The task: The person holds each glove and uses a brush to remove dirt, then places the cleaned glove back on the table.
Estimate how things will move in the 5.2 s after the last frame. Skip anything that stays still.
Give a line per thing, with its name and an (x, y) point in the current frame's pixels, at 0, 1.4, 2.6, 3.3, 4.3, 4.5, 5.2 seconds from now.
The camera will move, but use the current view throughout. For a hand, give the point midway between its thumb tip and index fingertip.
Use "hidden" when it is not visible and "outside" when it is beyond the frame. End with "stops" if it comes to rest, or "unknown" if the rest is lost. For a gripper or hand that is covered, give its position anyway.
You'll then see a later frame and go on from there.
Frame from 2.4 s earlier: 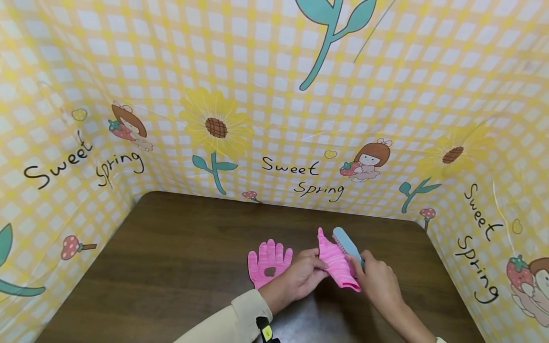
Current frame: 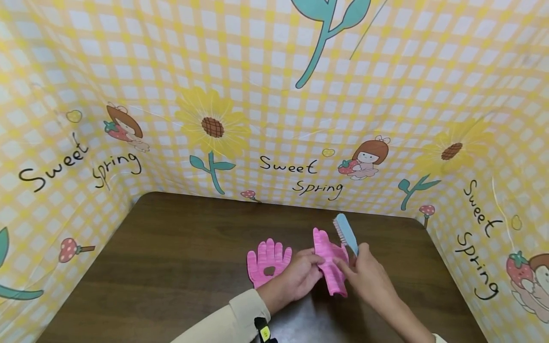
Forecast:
pink knit glove: (330, 261) (323, 246) (332, 246) (329, 254) (332, 255) (331, 256) (332, 260)
light blue cleaning brush: (350, 239) (340, 238) (367, 233) (367, 234) (358, 251) (349, 258) (357, 258)
right hand: (335, 257) (322, 257) (335, 249) (333, 248) (348, 263) (339, 270) (349, 271)

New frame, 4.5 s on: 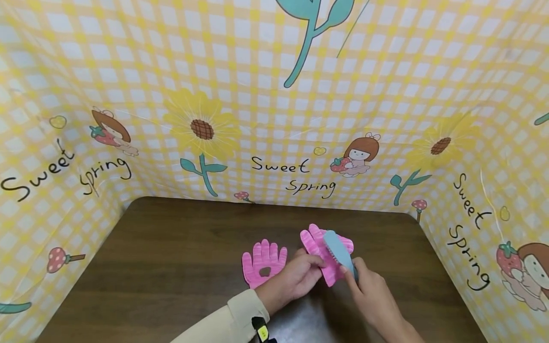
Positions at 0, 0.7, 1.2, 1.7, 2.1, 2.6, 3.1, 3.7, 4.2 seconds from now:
pink knit glove: (326, 254) (327, 258) (334, 261) (332, 260) (335, 261) (331, 263) (328, 259) (334, 261) (328, 259)
light blue cleaning brush: (343, 255) (351, 255) (367, 255) (351, 260) (357, 258) (351, 256) (343, 255) (355, 251) (341, 259)
left hand: (317, 250) (315, 256) (319, 258) (323, 259) (323, 260) (321, 254) (318, 254) (322, 258) (318, 253)
right hand: (334, 268) (344, 269) (357, 267) (344, 273) (350, 270) (344, 268) (337, 267) (350, 260) (336, 269)

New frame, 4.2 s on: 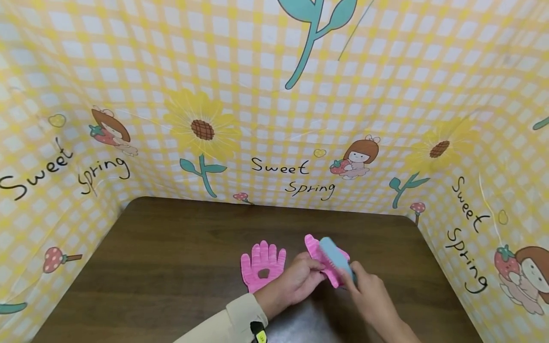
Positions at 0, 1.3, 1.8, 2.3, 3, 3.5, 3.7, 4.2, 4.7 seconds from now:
light blue cleaning brush: (340, 261) (351, 250) (337, 260) (348, 253) (342, 257) (343, 254) (347, 253) (353, 251) (346, 254)
right hand: (335, 270) (343, 262) (332, 271) (341, 264) (336, 269) (337, 267) (340, 266) (347, 263) (340, 265)

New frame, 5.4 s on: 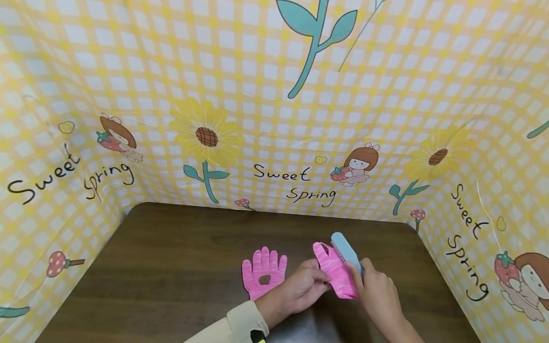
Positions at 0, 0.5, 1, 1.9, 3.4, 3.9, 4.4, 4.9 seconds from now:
light blue cleaning brush: (350, 255) (358, 254) (341, 264) (353, 254) (349, 252) (358, 249) (339, 259) (350, 249)
right hand: (344, 268) (352, 266) (336, 276) (347, 266) (344, 264) (349, 261) (336, 272) (344, 263)

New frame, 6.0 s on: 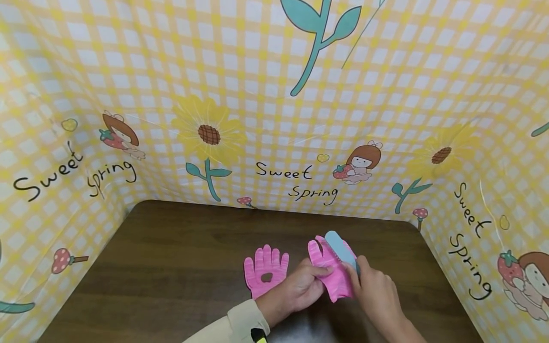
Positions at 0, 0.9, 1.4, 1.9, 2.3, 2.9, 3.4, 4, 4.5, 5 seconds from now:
pink knit glove: (332, 269) (326, 258) (325, 260) (328, 258) (322, 256) (329, 261) (328, 264) (329, 269) (322, 272) (321, 276)
light blue cleaning brush: (346, 254) (339, 258) (344, 252) (351, 248) (333, 258) (347, 249) (354, 251) (345, 259) (364, 254) (366, 258)
left hand: (325, 258) (318, 249) (317, 250) (317, 251) (314, 250) (317, 254) (315, 258) (317, 260) (311, 268) (310, 268)
right hand: (341, 267) (334, 273) (339, 266) (344, 262) (330, 271) (341, 263) (346, 263) (339, 271) (356, 264) (358, 269)

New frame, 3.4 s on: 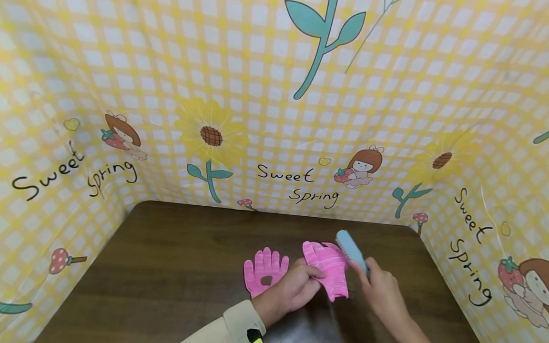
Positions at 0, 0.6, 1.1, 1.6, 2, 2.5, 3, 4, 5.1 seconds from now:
pink knit glove: (329, 268) (329, 272) (322, 276) (321, 280) (316, 281) stops
light blue cleaning brush: (355, 254) (345, 263) (365, 257) (367, 262) (367, 266) (365, 268) (360, 273) (356, 279) (352, 279)
left hand: (315, 261) (317, 263) (311, 271) (310, 272) (298, 263) (248, 266) (250, 270) (258, 263) (258, 267)
right hand: (346, 267) (339, 275) (356, 268) (359, 272) (360, 275) (357, 277) (352, 283) (349, 290) (345, 290)

